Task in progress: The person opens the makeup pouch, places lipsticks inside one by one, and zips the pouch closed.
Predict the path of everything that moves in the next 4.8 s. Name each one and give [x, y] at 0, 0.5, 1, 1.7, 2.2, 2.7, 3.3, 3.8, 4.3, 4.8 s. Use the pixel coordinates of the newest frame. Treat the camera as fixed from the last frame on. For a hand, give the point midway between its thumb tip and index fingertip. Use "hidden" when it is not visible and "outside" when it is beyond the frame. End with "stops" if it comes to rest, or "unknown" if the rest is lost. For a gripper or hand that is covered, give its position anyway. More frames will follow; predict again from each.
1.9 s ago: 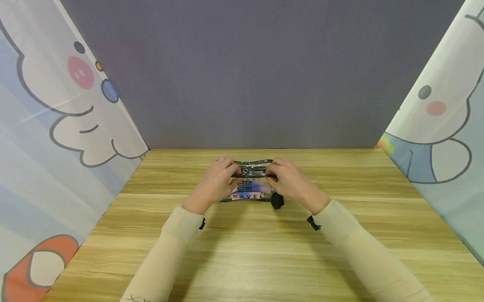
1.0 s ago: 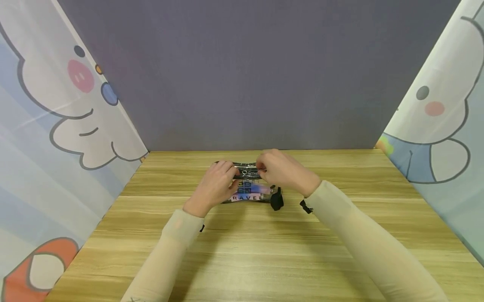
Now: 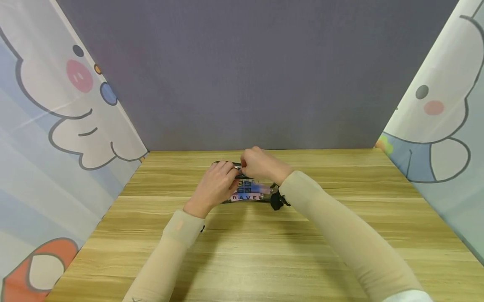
right hand: [243, 173] [246, 172] [247, 173] [251, 172] [254, 171] [255, 172] [255, 172] [258, 171] [263, 173] [268, 172]

